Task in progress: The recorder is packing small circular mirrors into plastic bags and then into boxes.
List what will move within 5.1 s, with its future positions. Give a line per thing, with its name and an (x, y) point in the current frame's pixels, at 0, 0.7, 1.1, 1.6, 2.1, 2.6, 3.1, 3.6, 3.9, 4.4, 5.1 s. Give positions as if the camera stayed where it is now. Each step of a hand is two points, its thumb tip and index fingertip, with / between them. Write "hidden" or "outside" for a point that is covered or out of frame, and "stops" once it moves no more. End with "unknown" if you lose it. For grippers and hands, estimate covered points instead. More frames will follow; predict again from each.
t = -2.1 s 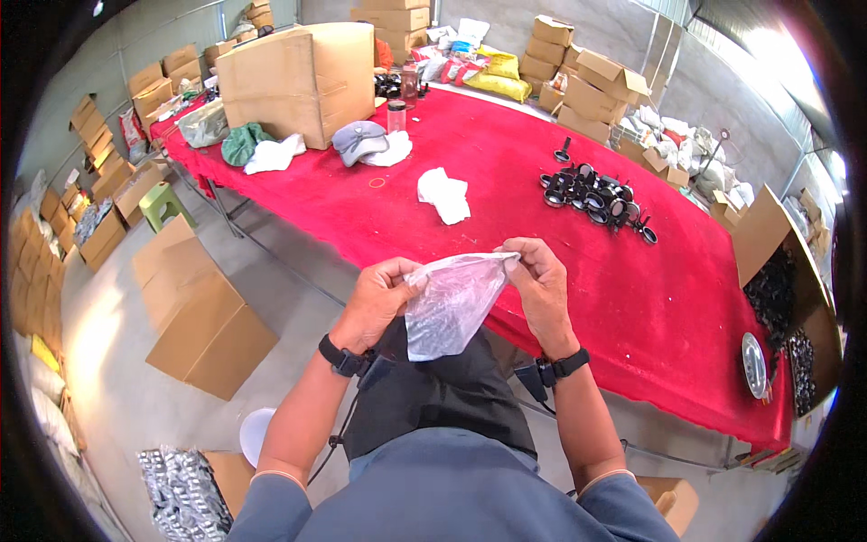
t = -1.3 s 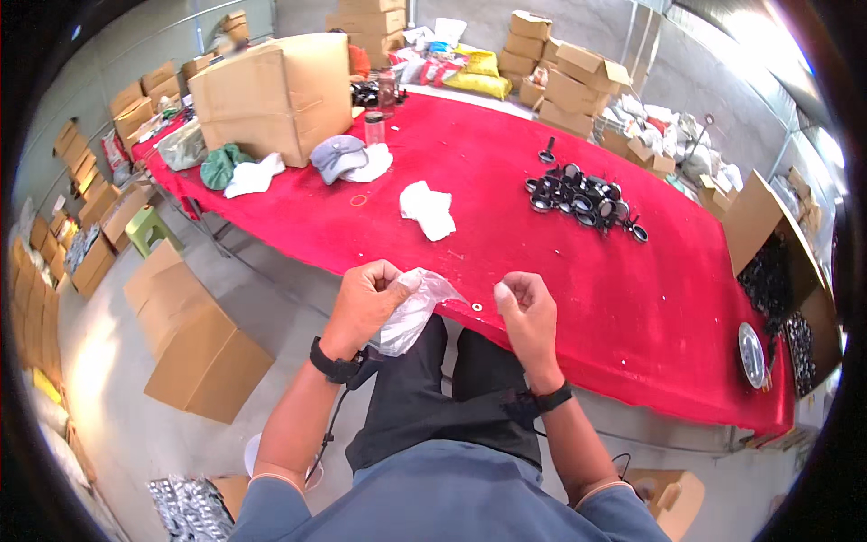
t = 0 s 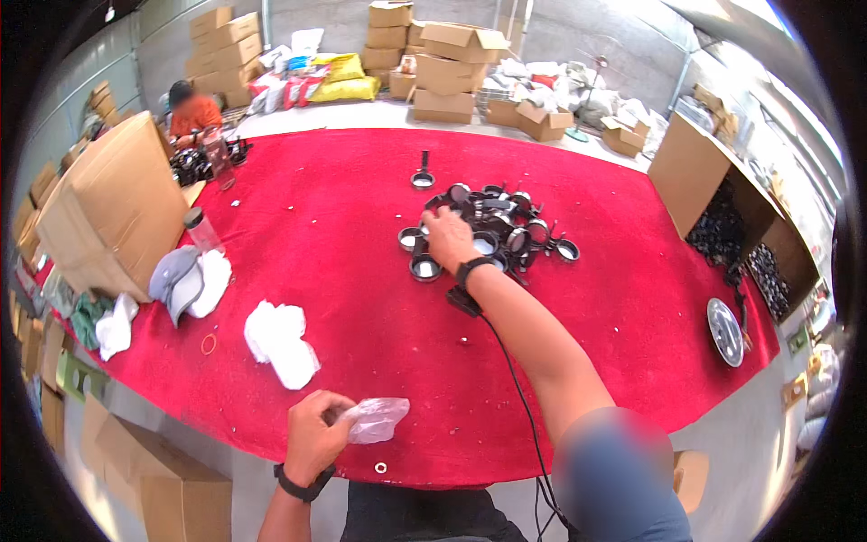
clear plastic bag: (375, 419) (371, 410) (382, 424) (411, 414) (464, 388) (442, 372) (561, 380) (627, 347) (634, 348) (638, 359) (638, 359)
round mirror with black handle: hidden (480, 319) (425, 405) (408, 415) (463, 391) (441, 366) (567, 371) (628, 340) (637, 345) (639, 353) (639, 353)
round mirror with black handle: (425, 267) (425, 267) (425, 267) (425, 267) (425, 267) (425, 267) (425, 267) (409, 296) (421, 327) (433, 481) (362, 328)
left hand: (351, 416)/(348, 409) (357, 395)/(349, 393) (370, 394)/(366, 394) (422, 417)/(422, 408) (453, 435)/(442, 415) (466, 412)/(456, 399) (544, 441)/(552, 409) (401, 317)/(403, 294) (410, 336)/(408, 327) (426, 456)/(426, 446) (296, 383)/(288, 375)
right hand: (432, 235)/(430, 225) (502, 337)/(503, 328) (483, 421)/(470, 417) (429, 446)/(418, 438) (466, 424)/(460, 415) (484, 426)/(500, 403) (573, 382)/(577, 368) (627, 350)/(637, 343) (634, 357)/(652, 340) (486, 458)/(466, 435) (350, 360)/(366, 357)

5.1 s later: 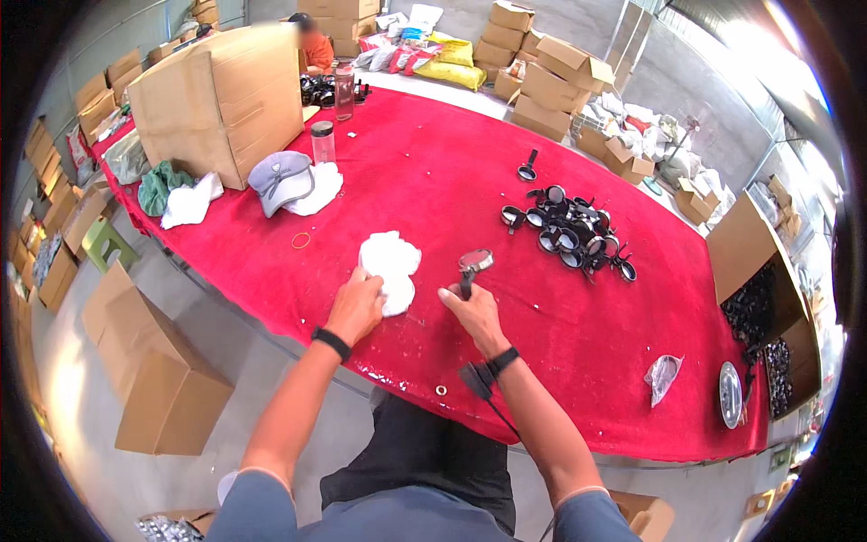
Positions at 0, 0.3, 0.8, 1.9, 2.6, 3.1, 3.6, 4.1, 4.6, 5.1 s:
round mirror with black handle: (474, 263) (435, 257) (547, 269) (572, 333) (564, 340) (558, 356) (547, 374) (540, 366) (567, 356) (586, 337)
clear plastic bag: hidden hidden (489, 283) (489, 357) (501, 362) (531, 345) (552, 343) (556, 353) (569, 352) (586, 344)
stack of white plastic bags: (389, 270) (389, 297) (377, 272) (371, 276) stops
left hand: (384, 297)/(378, 289) (366, 321)/(363, 311) (357, 292)/(348, 251) (495, 337)/(479, 341) (489, 348)/(481, 351) (513, 349)/(509, 344) (533, 346)/(533, 347) (544, 352)/(543, 354) (552, 377)/(554, 371) (572, 370)/(571, 352)
right hand: (443, 292)/(452, 296) (423, 282)/(434, 282) (527, 283)/(527, 285) (522, 367)/(530, 363) (528, 360)/(533, 358) (574, 390)/(550, 405) (556, 402)/(539, 424) (523, 395)/(529, 406) (536, 377)/(537, 366) (574, 385)/(578, 376)

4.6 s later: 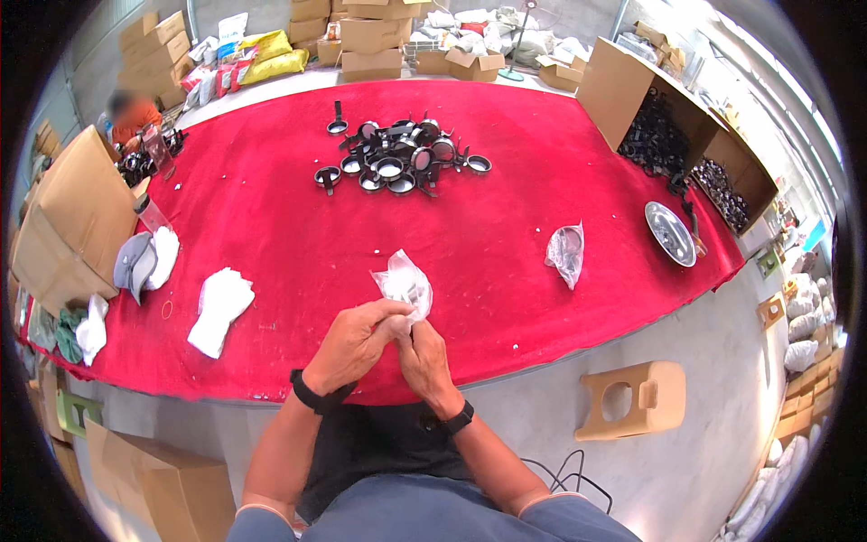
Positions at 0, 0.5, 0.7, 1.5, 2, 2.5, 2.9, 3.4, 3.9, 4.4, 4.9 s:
round mirror with black handle: (408, 293) (430, 260) (481, 248) (562, 246) (556, 251) stops
clear plastic bag: (404, 289) (432, 268) (486, 246) (562, 249) (555, 259) stops
round mirror with black handle: hidden hidden hidden (408, 182) (399, 183) (385, 235) (358, 370) (306, 322) (283, 262) hidden hidden
stack of white plastic bags: (219, 310) (219, 310) (219, 310) (219, 310) (219, 310) (219, 310) (219, 310) (221, 303) (243, 316) (237, 316) (258, 310)
left hand: (401, 322)/(403, 315) (437, 300)/(426, 282) (473, 272)/(468, 260) (554, 276)/(554, 265) (393, 203)/(393, 191) (379, 239)/(376, 236) (357, 365)/(369, 345) (230, 320)/(203, 295) (237, 333)/(230, 317) (238, 344)/(224, 332) (255, 343)/(250, 333)
right hand: (395, 327)/(396, 314) (451, 313)/(452, 301) (577, 268)/(595, 256) (575, 263)/(584, 243) (585, 264)/(586, 250) (597, 254)/(603, 242) (412, 399)/(406, 376) (327, 366)/(338, 367) (264, 305)/(287, 299) (232, 312)/(232, 302) (262, 301)/(265, 293)

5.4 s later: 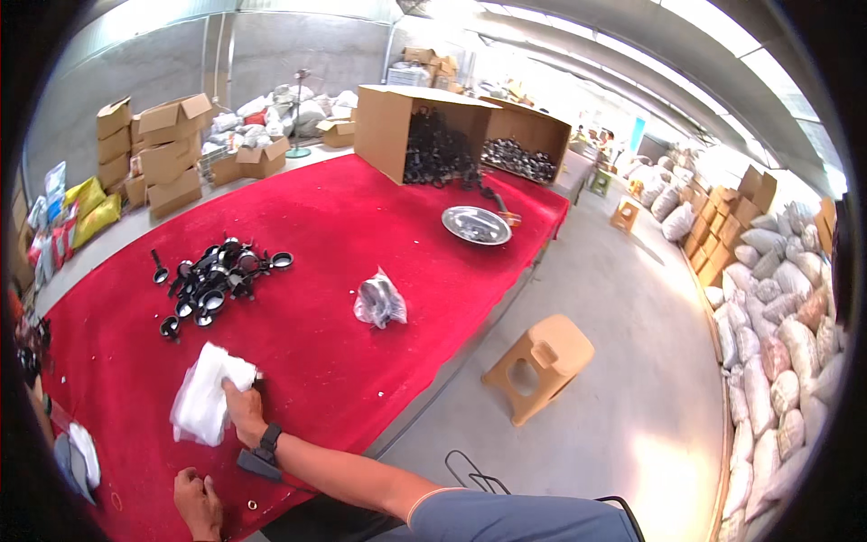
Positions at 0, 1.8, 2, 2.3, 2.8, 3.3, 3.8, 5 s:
round mirror with black handle: hidden (205, 398) (196, 412) (182, 432) (177, 403) (179, 404) (173, 405) (173, 408)
stack of white plastic bags: (210, 393) (136, 471) (128, 476) (123, 494) stops
left hand: (206, 481)/(201, 480) (119, 497)/(119, 484) (122, 487)/(118, 483) (122, 497)/(118, 492) unknown
right hand: (221, 378)/(223, 387) (189, 441)/(211, 444) (203, 443)/(217, 440) (199, 455)/(209, 449) (199, 423)/(213, 420) (207, 431)/(219, 430) (199, 426)/(213, 426) (196, 428)/(207, 426)

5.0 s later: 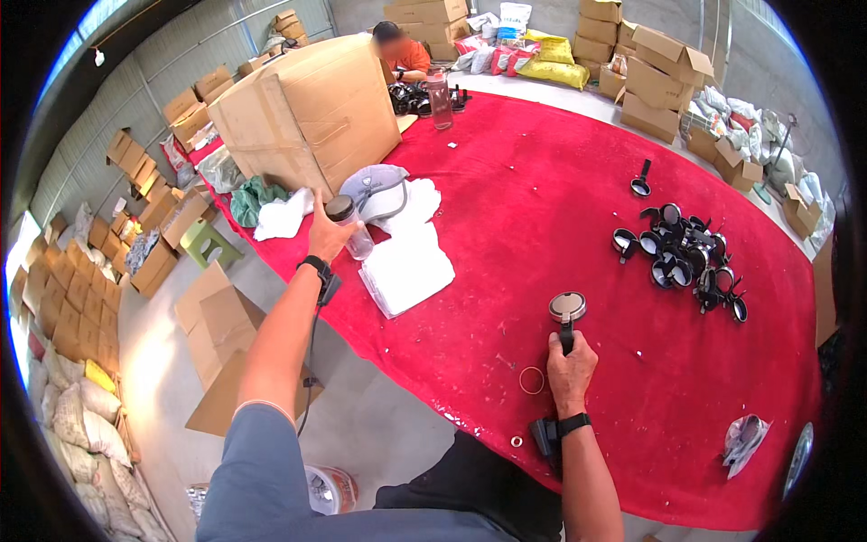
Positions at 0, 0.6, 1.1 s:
round mirror with black handle: (566, 308) (554, 302) (597, 295)
clear plastic bag: hidden (397, 246) (457, 228)
left hand: (356, 218)/(318, 188) (392, 243)/(382, 243) (434, 223)/(445, 225)
right hand: (556, 336)/(564, 346) (549, 332)/(559, 343) (575, 324)/(575, 327)

